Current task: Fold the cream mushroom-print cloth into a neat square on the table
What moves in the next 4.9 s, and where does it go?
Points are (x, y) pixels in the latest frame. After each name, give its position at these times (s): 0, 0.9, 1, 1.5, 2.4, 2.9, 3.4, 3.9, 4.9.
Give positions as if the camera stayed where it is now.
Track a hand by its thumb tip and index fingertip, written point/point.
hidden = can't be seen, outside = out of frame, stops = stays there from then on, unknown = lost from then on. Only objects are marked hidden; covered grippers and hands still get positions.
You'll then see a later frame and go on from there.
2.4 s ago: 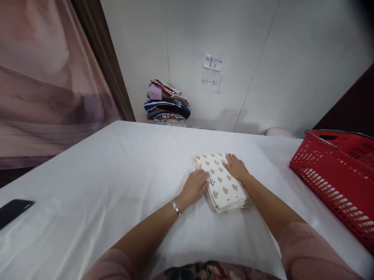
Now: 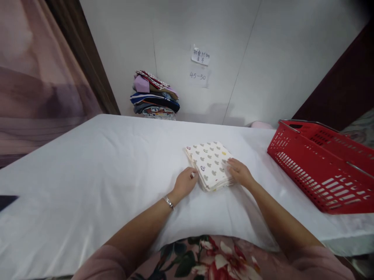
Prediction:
left hand: (196, 177)/(199, 175) (206, 185)/(204, 189) (206, 185)/(204, 189) (206, 183)/(203, 189) (204, 184)/(206, 185) (201, 175)/(202, 181) (192, 158)/(191, 158) (191, 148)/(185, 146) (207, 168)/(208, 162)
right hand: (228, 168)/(224, 163) (213, 184)/(208, 183) (214, 185)/(208, 183) (210, 191)/(206, 184) (215, 183)/(211, 177) (211, 189)/(205, 184) (209, 192)/(201, 186) (208, 192)/(199, 183) (212, 186)/(208, 176)

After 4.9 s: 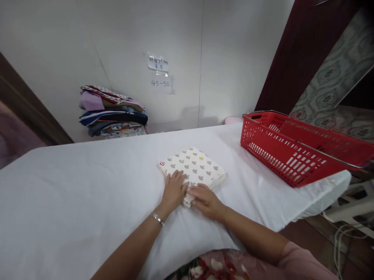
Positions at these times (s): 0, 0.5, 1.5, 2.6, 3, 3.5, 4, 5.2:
left hand: (186, 182)/(186, 175) (196, 191)/(195, 180) (197, 192)/(195, 181) (197, 192)/(195, 181) (198, 193)/(195, 180) (171, 197)/(181, 188) (175, 200)/(179, 191) (187, 190)/(188, 191)
right hand: (195, 201)/(187, 192) (205, 171)/(205, 162) (173, 164)/(173, 155) (182, 158)/(183, 152) (205, 162)/(207, 154) (209, 177)/(213, 166) (208, 193)/(203, 186) (199, 189)/(199, 190)

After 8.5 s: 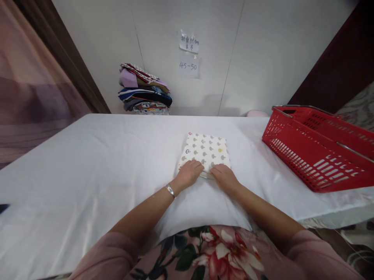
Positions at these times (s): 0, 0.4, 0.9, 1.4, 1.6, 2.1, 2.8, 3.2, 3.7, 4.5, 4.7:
left hand: (200, 170)/(203, 171) (202, 172)/(203, 171) (202, 172)/(202, 172) (200, 171)/(202, 173) (199, 171)/(201, 174) (202, 173)/(201, 176) (200, 163)/(201, 164) (203, 168)/(204, 157) stops
right hand: (213, 173)/(211, 174) (211, 173)/(210, 174) (214, 174)/(209, 173) (216, 175)/(211, 174) (216, 175)/(211, 175) (213, 177)/(210, 178) (200, 189)/(197, 169) (206, 171)/(199, 168) (209, 152)/(213, 144) (185, 146)/(189, 138) (187, 144)/(189, 138)

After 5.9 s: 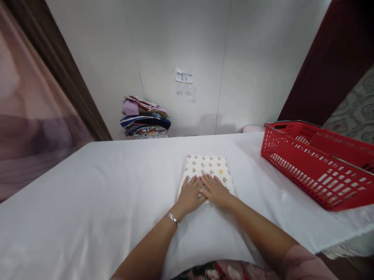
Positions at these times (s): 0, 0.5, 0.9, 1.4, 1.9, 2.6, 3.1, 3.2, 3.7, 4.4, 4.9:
folded cream mushroom-print cloth: (206, 177) (208, 177) (208, 178) (208, 178) (206, 179) (220, 182) stops
left hand: (206, 195)/(206, 180) (167, 189)/(168, 184) (184, 197)/(186, 194) (183, 189)/(181, 188) (185, 185)/(181, 180) (187, 183)/(189, 175) (190, 176)/(194, 170) (188, 175)/(193, 170) (187, 175)/(192, 171) (200, 175)/(200, 168) (207, 178)/(205, 167)
right hand: (200, 190)/(200, 178) (203, 193)/(199, 185) (204, 200)/(199, 197) (203, 200)/(201, 204) (225, 183)/(228, 171) (220, 188)/(216, 177) (215, 199)/(213, 185) stops

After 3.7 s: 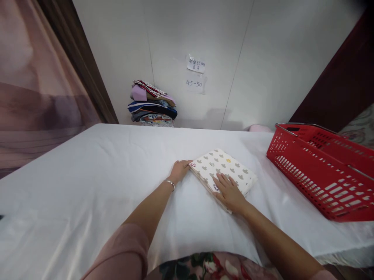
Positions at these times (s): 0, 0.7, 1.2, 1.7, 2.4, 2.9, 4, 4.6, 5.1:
left hand: (189, 166)/(194, 163) (202, 168)/(202, 161) (209, 171)/(207, 161) (211, 171)/(207, 161) (214, 174)/(208, 162) (215, 174)/(209, 162) (204, 181)/(202, 172) (200, 180)/(203, 174) (198, 178)/(203, 174)

